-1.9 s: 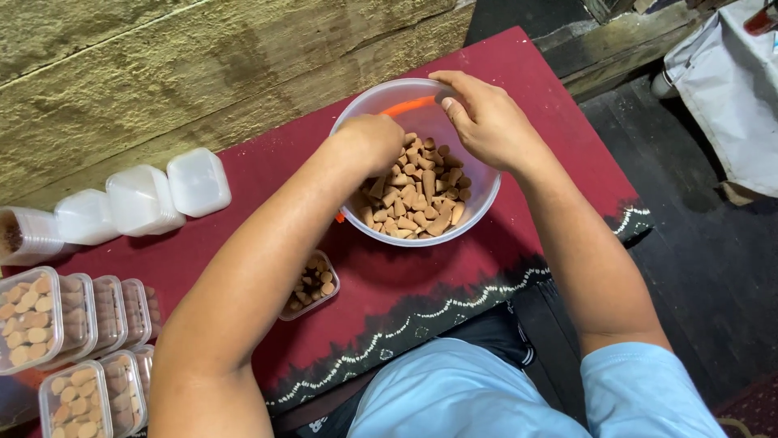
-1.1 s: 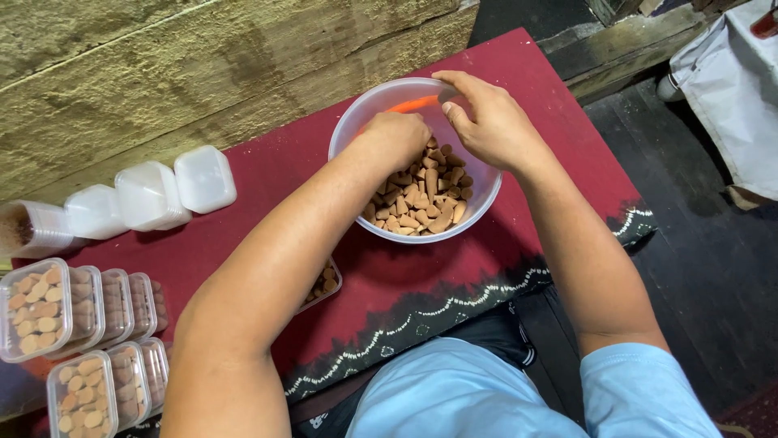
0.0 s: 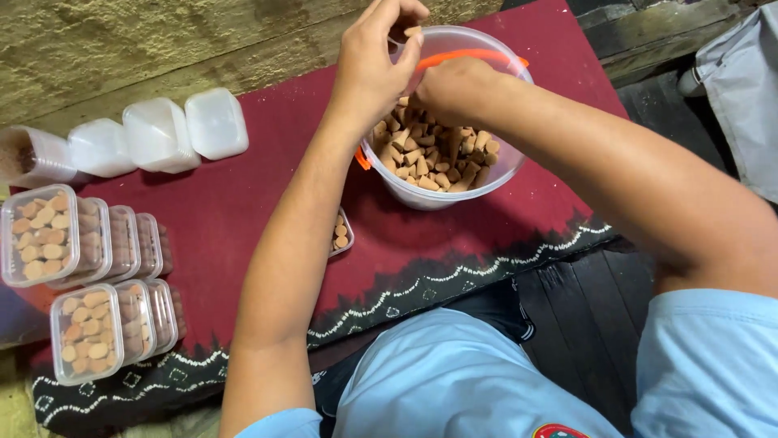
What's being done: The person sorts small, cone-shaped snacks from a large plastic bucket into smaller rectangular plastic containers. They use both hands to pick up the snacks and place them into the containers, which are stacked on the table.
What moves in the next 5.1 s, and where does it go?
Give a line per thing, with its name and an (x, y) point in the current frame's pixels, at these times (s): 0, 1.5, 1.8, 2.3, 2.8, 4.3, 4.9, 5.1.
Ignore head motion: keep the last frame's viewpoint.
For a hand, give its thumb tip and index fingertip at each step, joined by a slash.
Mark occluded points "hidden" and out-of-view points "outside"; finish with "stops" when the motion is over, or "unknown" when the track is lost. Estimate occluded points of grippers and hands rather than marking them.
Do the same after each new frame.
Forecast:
brown cone-shaped snack: (413, 30) (260, 91) (423, 21) (393, 12) (231, 221) (281, 247) (282, 244) hidden
left hand: (413, 35)/(425, 20) (275, 93)/(261, 73) (431, 27)/(432, 8) (403, 21)/(399, 2) (226, 223)/(232, 210) (284, 247)/(283, 241) (280, 256)/(275, 248) (296, 266)/(291, 261)
right hand: (440, 99)/(440, 108) (431, 117)/(418, 111) (447, 121)/(451, 123) (425, 91)/(426, 87) (348, 238)/(324, 219) (331, 224)/(326, 224) (289, 243)/(282, 235) (301, 247)/(292, 240)

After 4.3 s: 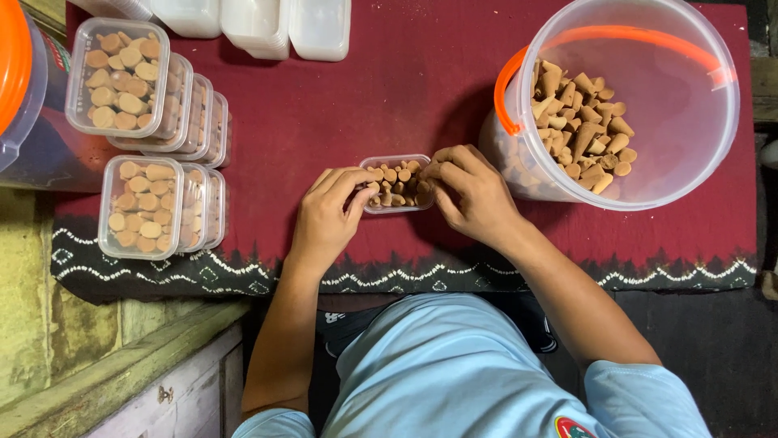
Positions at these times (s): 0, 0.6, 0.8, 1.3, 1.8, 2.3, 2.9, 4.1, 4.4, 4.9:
clear plastic bucket with orange handle: (615, 105) (615, 105) (615, 105) (615, 105) (615, 105) (615, 105) (593, 105) (581, 107) (594, 118) (611, 100)
left hand: (375, 187)/(377, 181) (370, 195)/(369, 185) (377, 211)/(374, 203) (368, 217)/(369, 205) (365, 218)/(370, 199) (345, 181)/(335, 198) (587, 106)/(601, 83) (610, 3)/outside (582, 24)/(607, 9) (599, 6)/outside
right hand: (429, 179)/(425, 177) (383, 185)/(380, 174) (385, 192)/(380, 181) (379, 188)/(379, 187) (389, 192)/(389, 183) (522, 248)/(517, 238) (687, 33)/outside (712, 39)/(699, 9) (748, 52)/(735, 13) outside

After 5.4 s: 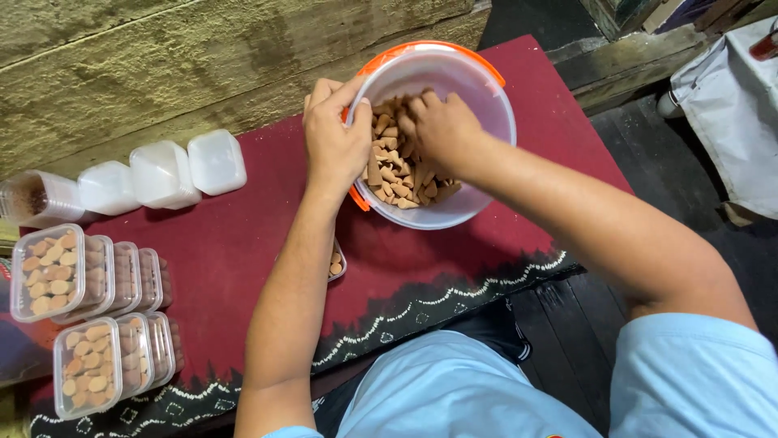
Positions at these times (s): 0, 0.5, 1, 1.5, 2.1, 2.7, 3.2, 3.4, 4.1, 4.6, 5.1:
clear plastic bucket with orange handle: (433, 137) (439, 150) (433, 150) (438, 151) (438, 152) (435, 150) (439, 150) (441, 151) (413, 114) stops
brown cone-shaped snack: hidden hidden hidden hidden hidden hidden hidden hidden hidden (294, 123) (232, 266)
left hand: (361, 98)/(366, 74) (372, 119)/(381, 89) (362, 121)/(367, 94) (368, 123)/(375, 95) (366, 118)/(374, 94) (363, 116)/(371, 93) (371, 115)/(381, 93) (374, 115)/(382, 92) (370, 64)/(370, 31) (280, 112)/(283, 116) (225, 274)/(226, 255)
right hand: (418, 146)/(398, 113) (415, 159)/(416, 120) (428, 199)/(414, 195) (390, 147)/(402, 147) (430, 139)/(409, 124) (401, 123)/(404, 134) (394, 121)/(399, 129) (395, 120)/(411, 123) (445, 114)/(440, 106) (443, 116)/(413, 100) (345, 250)/(330, 244)

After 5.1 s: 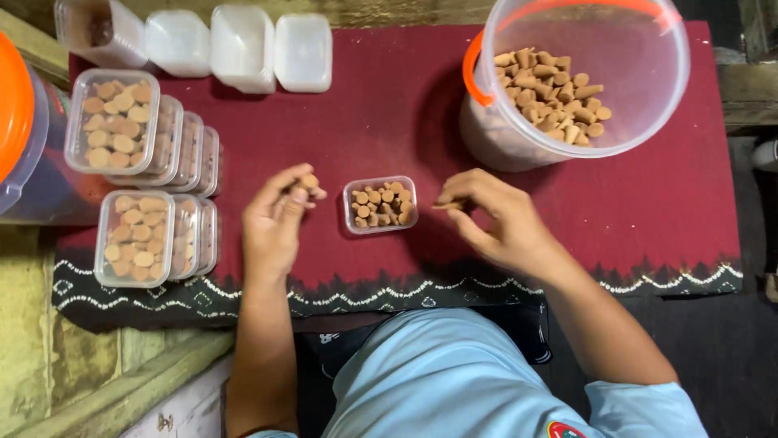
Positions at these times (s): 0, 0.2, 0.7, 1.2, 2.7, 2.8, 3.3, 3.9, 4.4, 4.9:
clear plastic bucket with orange handle: (577, 75) (577, 75) (577, 75) (577, 75) (577, 75) (577, 75) (577, 75) (577, 75) (578, 68) (573, 100)
brown cone-shaped snack: (309, 183) (338, 202) (355, 207) (346, 210) (358, 211) (359, 211) hidden hidden hidden hidden
brown cone-shaped snack: (447, 206) (405, 197) hidden hidden hidden hidden hidden hidden hidden hidden
left hand: (301, 190)/(305, 168) (342, 213)/(334, 194) (360, 214)/(353, 207) (353, 217)/(346, 209) (370, 238)/(371, 220) (370, 236)/(371, 217) (363, 231)/(366, 215) (397, 138)/(412, 130) (506, 66)/(507, 19) (496, 116)/(490, 65)
right hand: (448, 210)/(434, 198) (420, 208)/(404, 197) (385, 217)/(383, 209) (374, 218)/(379, 217) (392, 215)/(396, 209) (392, 214)/(398, 209) (396, 210)/(405, 210) (660, 41)/(676, 23) (705, 39)/outside (591, 92)/(571, 85)

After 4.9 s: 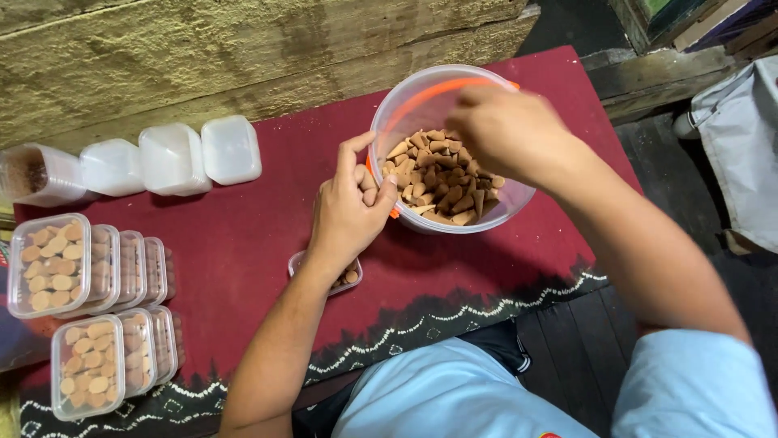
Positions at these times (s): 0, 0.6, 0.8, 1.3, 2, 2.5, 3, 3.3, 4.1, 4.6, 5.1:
slender tan cone-shaped snack: hidden hidden hidden hidden hidden hidden hidden hidden hidden (429, 119) (311, 242)
left hand: (389, 181)/(373, 141) (386, 185)/(370, 143) (385, 185)/(371, 142) (387, 187)/(372, 142) (385, 188)/(371, 143) (422, 149)/(421, 157) (423, 127)/(415, 130) (425, 120)/(417, 121) (422, 128)/(412, 135) (403, 132)/(402, 118) (303, 245)/(298, 244)
right hand: (471, 137)/(456, 134) (423, 133)/(426, 135) (422, 135)/(431, 138) (427, 134)/(437, 136) (430, 141)/(435, 139) (489, 111)/(487, 108) (509, 94)/(500, 83) (507, 97)/(498, 86) (498, 107)/(493, 89) (499, 110)/(498, 89) (336, 266)/(314, 235)

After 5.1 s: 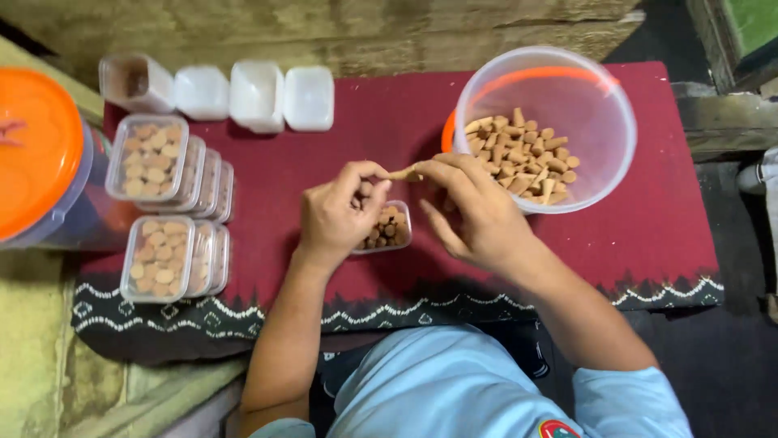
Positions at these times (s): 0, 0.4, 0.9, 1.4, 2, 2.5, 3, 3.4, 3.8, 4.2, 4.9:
clear plastic bucket with orange handle: (541, 131) (541, 131) (541, 131) (541, 131) (541, 131) (541, 131) (541, 131) (541, 131) (541, 131) (541, 131) (551, 163)
slender tan cone-shaped snack: (400, 175) (390, 211) hidden hidden hidden hidden hidden hidden hidden hidden hidden
left hand: (385, 181)/(383, 177) (376, 218)/(373, 217) (370, 254)/(370, 233) (367, 250)/(369, 234) (367, 248)/(371, 234) (377, 252)/(377, 231) (380, 247)/(383, 233) (377, 248)/(376, 225) (371, 214)/(377, 205) (469, 165)/(471, 162) (530, 214)/(529, 210)
right hand: (422, 200)/(413, 163) (402, 212)/(398, 200) (391, 234)/(389, 224) (388, 237)/(388, 233) (385, 231)/(385, 239) (415, 221)/(413, 220) (407, 230)/(401, 222) (422, 226)/(413, 217) (481, 247)/(472, 234) (636, 133)/(643, 101) (626, 198)/(651, 130)

